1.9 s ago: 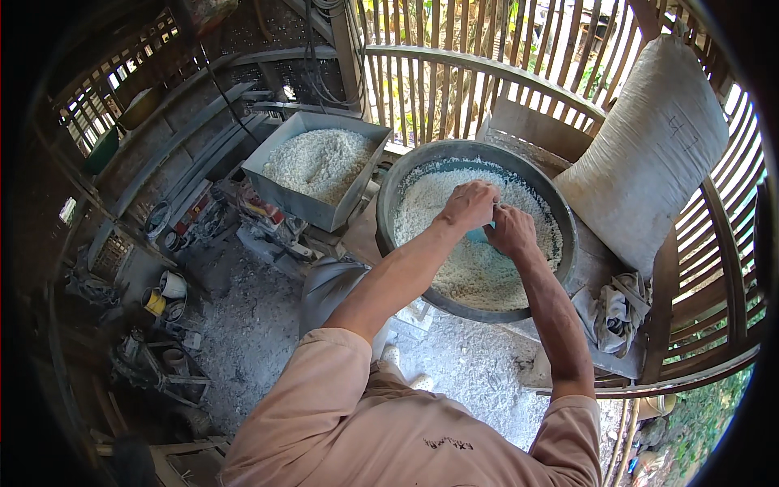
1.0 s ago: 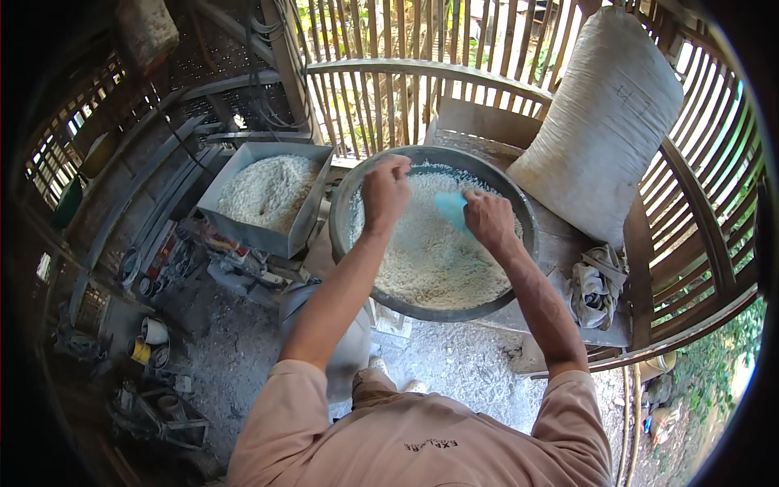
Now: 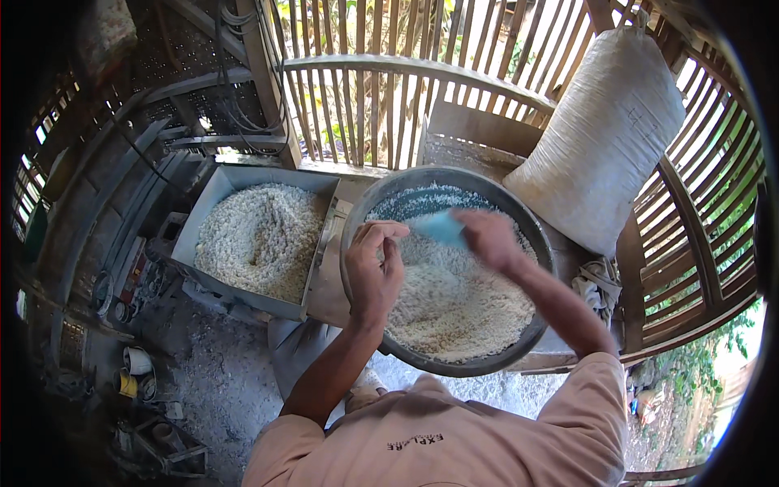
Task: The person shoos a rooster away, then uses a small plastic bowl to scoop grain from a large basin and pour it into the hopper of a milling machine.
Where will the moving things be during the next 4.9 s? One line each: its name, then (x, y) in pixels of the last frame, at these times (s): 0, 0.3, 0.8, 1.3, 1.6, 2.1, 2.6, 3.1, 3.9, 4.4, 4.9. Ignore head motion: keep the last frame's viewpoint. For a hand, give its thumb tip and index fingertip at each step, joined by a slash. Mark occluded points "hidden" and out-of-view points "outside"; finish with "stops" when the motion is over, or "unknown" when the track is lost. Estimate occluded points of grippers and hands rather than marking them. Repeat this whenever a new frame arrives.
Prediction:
small blue plastic bowl: (438, 228) (487, 231) (414, 292) (411, 279) (434, 269) (429, 228) (283, 159) (221, 174) (494, 247) (492, 302) (444, 317)
left hand: (390, 241)/(400, 232) (394, 246)/(408, 237) (402, 268)/(416, 258) (412, 335)/(398, 349) (362, 320)/(351, 326) (365, 261)/(356, 257) (201, 216)/(200, 215) (194, 194)/(188, 190) (394, 290)/(386, 293) (398, 288)/(389, 288) (393, 283)/(387, 282)
right hand: (467, 231)/(455, 218) (499, 215)/(495, 209) (429, 263)/(422, 265) (438, 256)/(433, 258) (458, 250)/(450, 249) (452, 212)/(440, 213) (319, 110)/(307, 114) (251, 134)/(230, 119) (504, 237)/(495, 226) (498, 294)/(491, 300) (465, 298)/(459, 304)

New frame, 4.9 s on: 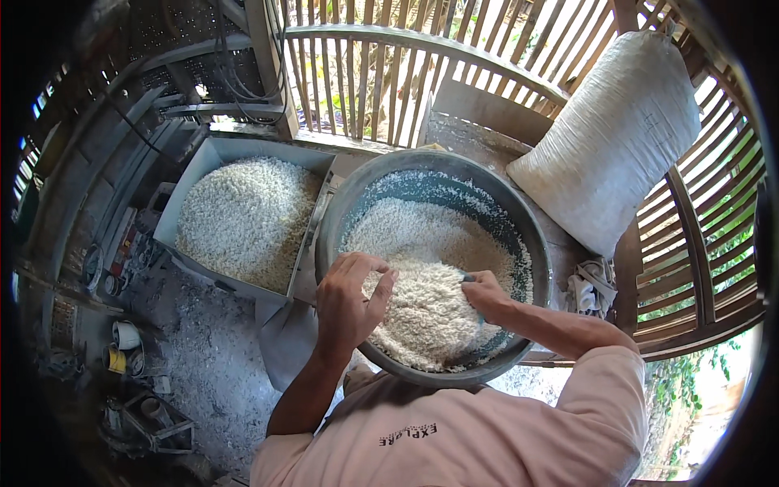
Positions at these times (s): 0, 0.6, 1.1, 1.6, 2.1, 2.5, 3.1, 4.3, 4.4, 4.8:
small blue plastic bowl: (438, 307) (450, 250) (333, 137) (207, 120) (339, 116) (461, 286) (478, 284) stops
left hand: (389, 273)/(382, 270) (374, 264)/(370, 257) (395, 263)/(385, 268) (403, 263)/(392, 266) (398, 268)/(390, 270) (465, 268)/(457, 257) (485, 230)/(497, 215) (443, 211)/(449, 203) (450, 211)/(456, 202) (451, 204)/(457, 198)
right hand: (461, 288)/(454, 293) (476, 235)/(465, 230) (370, 107)/(357, 114) (240, 88)/(214, 74) (385, 88)/(362, 60) (467, 285)/(460, 273) (461, 217)/(460, 216) (618, 200)/(605, 189) (634, 225)/(622, 211) (585, 229)/(577, 215)

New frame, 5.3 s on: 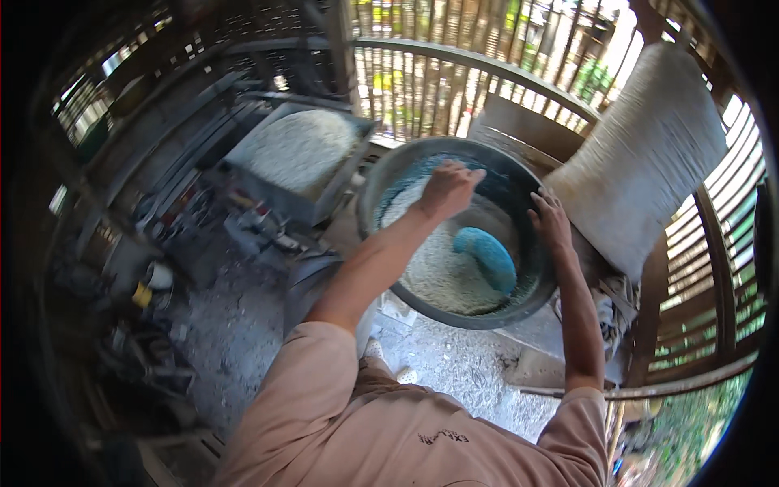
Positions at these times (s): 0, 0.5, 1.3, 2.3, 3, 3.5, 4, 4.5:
left hand: (465, 183)/(475, 177) (459, 184)/(457, 182) (454, 190)/(455, 189) (454, 188)/(451, 189) (454, 191)/(454, 187) (457, 191)/(457, 186) (460, 190)/(460, 186) (462, 191)/(460, 191)
right hand: (526, 212)/(533, 194) (496, 201)/(506, 200) (501, 205)/(505, 204) (499, 204)/(504, 205) (493, 202)/(495, 203) (497, 200)/(500, 199) (499, 205)/(503, 204) (495, 205)/(500, 207)

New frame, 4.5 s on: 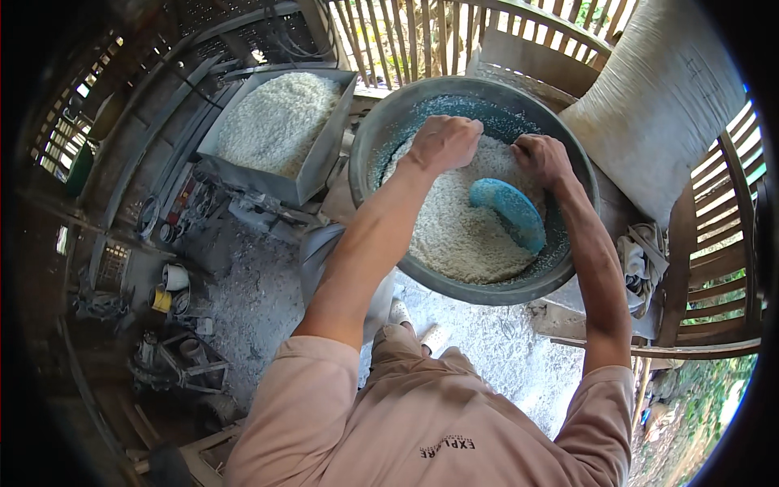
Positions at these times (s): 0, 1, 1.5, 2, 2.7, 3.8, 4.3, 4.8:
right hand: (513, 148)/(518, 149) (509, 138)/(514, 141) (506, 136)/(509, 138) (505, 142)/(511, 146) (504, 144)/(515, 155) (506, 140)/(518, 157) (509, 134)/(521, 152) (506, 133)/(503, 136)

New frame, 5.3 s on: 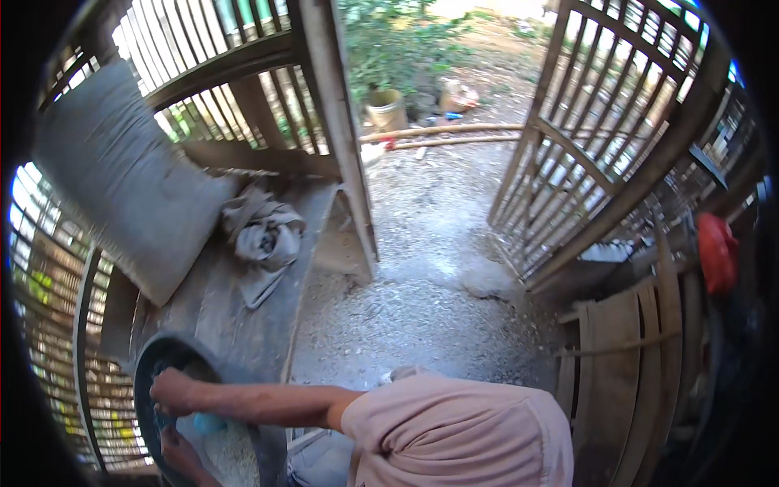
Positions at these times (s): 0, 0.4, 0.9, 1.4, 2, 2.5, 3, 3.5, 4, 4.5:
small blue plastic bowl: (209, 424) (209, 424) (204, 427) (200, 429) (172, 385) (175, 430) (195, 373) (234, 417) (208, 387) (165, 416)
left hand: (169, 424)/(167, 420) (166, 420)/(163, 417) (166, 419)/(163, 415) (165, 446)/(159, 438) (239, 472)/(229, 471) (223, 483)/(216, 482) (201, 477)/(199, 474) (201, 471)/(199, 470) (199, 461)/(204, 464) (200, 481)/outside
right hand: (160, 403)/(168, 393) (163, 395)/(175, 388) (221, 423)/(211, 412) (204, 404)/(201, 401) (174, 367)/(169, 368) (179, 408)/(170, 415) (181, 356)/(184, 357) (216, 396)/(220, 401) (194, 369)/(198, 376) (150, 392)/(156, 402)

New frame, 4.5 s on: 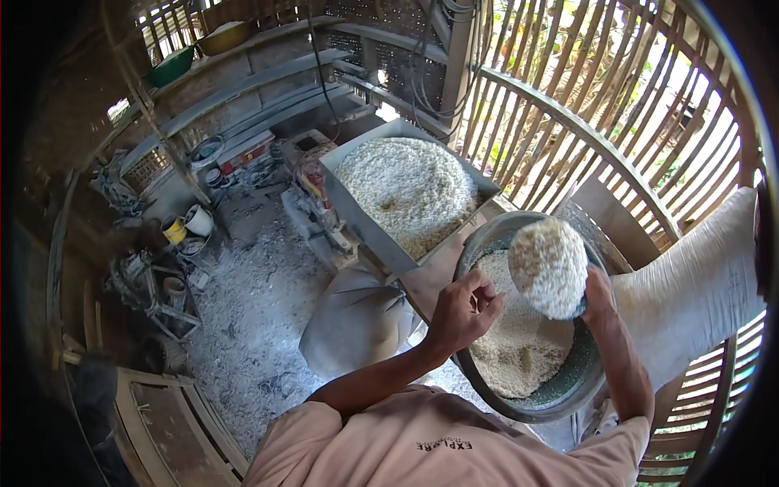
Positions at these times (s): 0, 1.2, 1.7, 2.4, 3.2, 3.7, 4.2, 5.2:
small blue plastic bowl: (550, 268) (472, 108) (534, 314) (527, 315) (518, 316) stops
left hand: (501, 297)/(489, 297) (414, 223)/(410, 218) (354, 137)/(355, 129) (385, 134)/(382, 135) (360, 132)/(368, 122) (365, 137)/(373, 132) (378, 141)/(381, 137) (379, 130)/(377, 130)
right hand: (575, 266)/(562, 262) (505, 99)/(503, 86) (554, 306)/(551, 285) (424, 176)/(434, 176) (405, 157)/(410, 155) (423, 172)/(429, 170) (440, 177)/(430, 170) (440, 199)/(437, 192)

